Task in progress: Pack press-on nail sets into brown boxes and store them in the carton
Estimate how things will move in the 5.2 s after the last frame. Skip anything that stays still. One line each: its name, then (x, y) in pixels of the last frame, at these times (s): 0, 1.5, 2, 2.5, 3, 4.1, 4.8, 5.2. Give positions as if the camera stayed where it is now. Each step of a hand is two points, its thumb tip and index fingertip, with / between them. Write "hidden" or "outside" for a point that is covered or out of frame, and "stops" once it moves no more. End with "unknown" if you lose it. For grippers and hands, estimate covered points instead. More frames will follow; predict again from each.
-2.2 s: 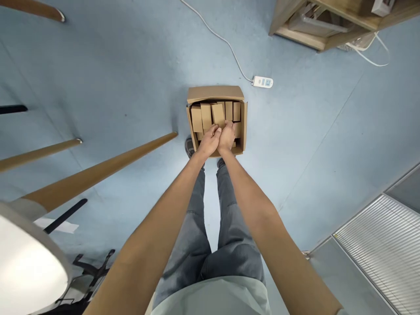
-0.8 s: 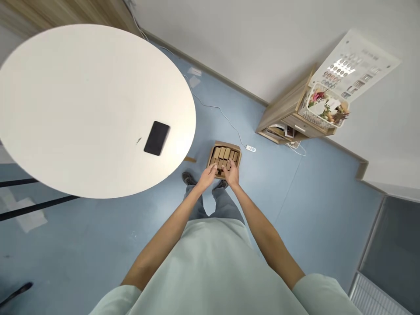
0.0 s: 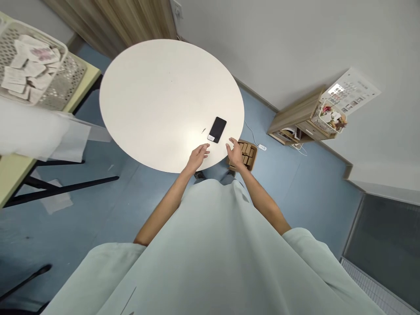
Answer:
press-on nail card: hidden hidden hidden hidden hidden (21, 87) (67, 111) (71, 115)
left hand: (206, 145)/(210, 145) (139, 142)/(150, 143) (43, 156)/(72, 155) (2, 123)/(22, 123) (32, 98)/(30, 91) (11, 82)/(17, 87) (51, 108)/(67, 109) (67, 101)/(77, 103)
right hand: (226, 143)/(228, 138) (196, 130)/(197, 125) (121, 137)/(132, 131) (85, 116)/(99, 113) (63, 104)/(85, 102) (29, 95)/(61, 100) (63, 102)/(90, 119) (59, 121)/(91, 125)

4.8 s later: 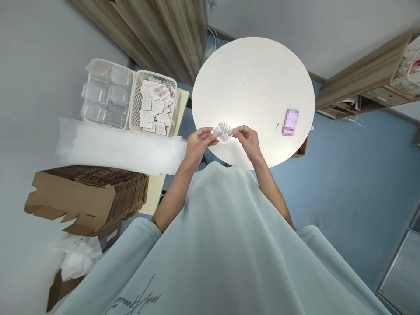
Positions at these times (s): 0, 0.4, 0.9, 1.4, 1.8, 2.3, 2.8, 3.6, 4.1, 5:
press-on nail card: (223, 132) (220, 134) (216, 134) (209, 136) (205, 138) (201, 141) (203, 133) (201, 139) (202, 135) (205, 135)
left hand: (218, 133)/(214, 130) (219, 124)/(217, 123) (213, 120)/(216, 122) (206, 127)/(204, 130) (200, 129)/(199, 129) (194, 135)/(209, 128) (210, 132)/(206, 121) (192, 135)/(202, 125) (203, 133)/(206, 123) (198, 125)/(199, 133)
right hand: (232, 127)/(232, 134) (222, 142)/(229, 139) (210, 144)/(219, 136) (210, 143)/(215, 145) (209, 141)/(215, 146) (203, 145)/(208, 149) (201, 141)/(206, 144) (206, 140)/(210, 142) (199, 143)/(210, 142) (209, 138)/(215, 140)

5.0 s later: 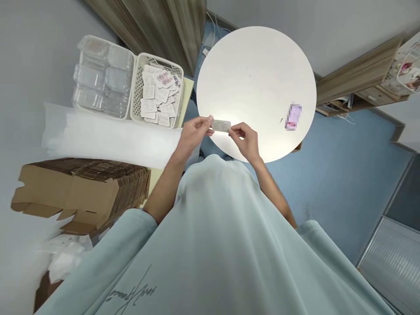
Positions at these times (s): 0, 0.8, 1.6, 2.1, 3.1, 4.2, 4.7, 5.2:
press-on nail card: (221, 126) (222, 124) (224, 127) (222, 122) (220, 117) (220, 135) stops
left hand: (218, 115)/(214, 124) (222, 130)/(214, 112) (220, 121)/(218, 124) (222, 123)/(216, 112) (230, 126)/(221, 105) (213, 135)/(215, 129) (196, 132)/(198, 125) (131, 107)/(125, 102)
right hand: (227, 129)/(229, 132) (229, 120)/(230, 119) (230, 129)/(228, 131) (229, 125)/(231, 127) (225, 123)/(222, 124) (223, 132)/(225, 134) (225, 134)/(225, 132) (187, 119)/(189, 117)

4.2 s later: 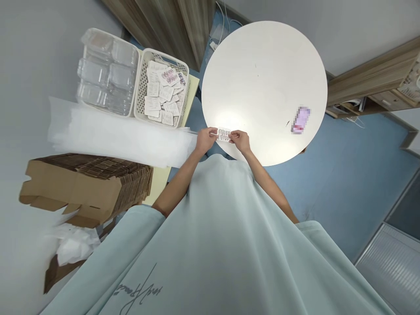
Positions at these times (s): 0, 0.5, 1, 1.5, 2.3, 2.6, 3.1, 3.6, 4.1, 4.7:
clear plastic hinged case: hidden hidden hidden (114, 74) (128, 79) (189, 108) (235, 134) (245, 138) (241, 138) (232, 142)
left hand: (217, 136)/(219, 130) (200, 133)/(202, 125) (135, 105)/(129, 100) (130, 77)/(112, 66) (145, 90)/(123, 68) (192, 119)/(183, 98) (238, 144)/(230, 127) (244, 147)/(237, 132) (234, 138)/(233, 133) (230, 133)/(230, 133)
right hand: (227, 134)/(230, 135) (229, 135)/(229, 133) (191, 120)/(194, 118) (167, 108)/(174, 108) (181, 109)/(188, 109) (193, 117)/(201, 107) (237, 138)/(233, 123) (249, 143)/(242, 127) (248, 144)/(245, 133) (238, 157)/(240, 142)

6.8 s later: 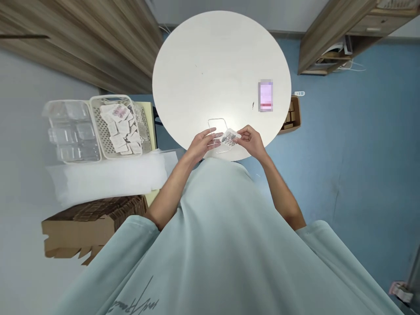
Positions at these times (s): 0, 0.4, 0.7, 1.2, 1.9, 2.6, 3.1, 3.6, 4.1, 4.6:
press-on nail card: (230, 137) (240, 145) (242, 144) (243, 144) (234, 145) (199, 144) (168, 149) (164, 143) (182, 138) (189, 139)
clear plastic hinged case: (219, 138) (238, 138) (242, 137) (243, 137) (235, 140) (199, 144) (168, 148) (164, 142) (182, 137) (189, 139)
left hand: (218, 134)/(217, 129) (238, 134)/(237, 129) (241, 131)/(240, 129) (241, 131)/(241, 128) (227, 129)/(232, 131) (187, 137)/(194, 132) (161, 153)/(162, 138) (161, 148)/(160, 136) (179, 143)/(179, 137) (186, 146)/(186, 139)
right hand: (232, 139)/(238, 135) (241, 145)/(243, 143) (243, 142)/(241, 139) (250, 129)/(246, 128) (245, 125)/(239, 124) (203, 151)/(209, 142) (164, 154)/(185, 159) (160, 148)/(178, 152) (188, 142)/(190, 147) (196, 143)/(196, 149)

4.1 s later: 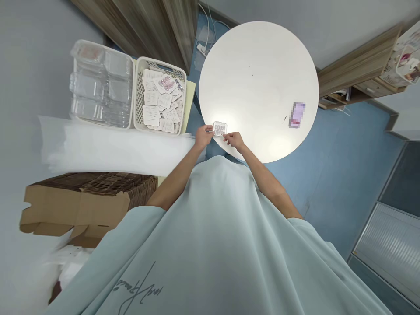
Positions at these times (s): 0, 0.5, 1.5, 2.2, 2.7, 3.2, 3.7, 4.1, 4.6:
white foam wrapping sheet: hidden hidden (112, 145) (103, 148) (138, 149) (236, 116) (258, 103) (252, 109) (247, 113)
left hand: (216, 134)/(215, 127) (217, 138)/(216, 131) (168, 160)/(164, 149) (157, 158)/(162, 155) (175, 150)/(182, 144) (232, 128)/(218, 113) (246, 118)/(242, 113) (244, 136)/(241, 131) (220, 137)/(223, 127)
right hand: (223, 134)/(224, 140) (224, 137)/(224, 142) (177, 143)/(177, 141) (163, 143)/(169, 132) (182, 126)/(185, 126) (275, 114)/(269, 109) (278, 131)/(272, 132) (263, 136)/(260, 136) (255, 139)/(253, 138)

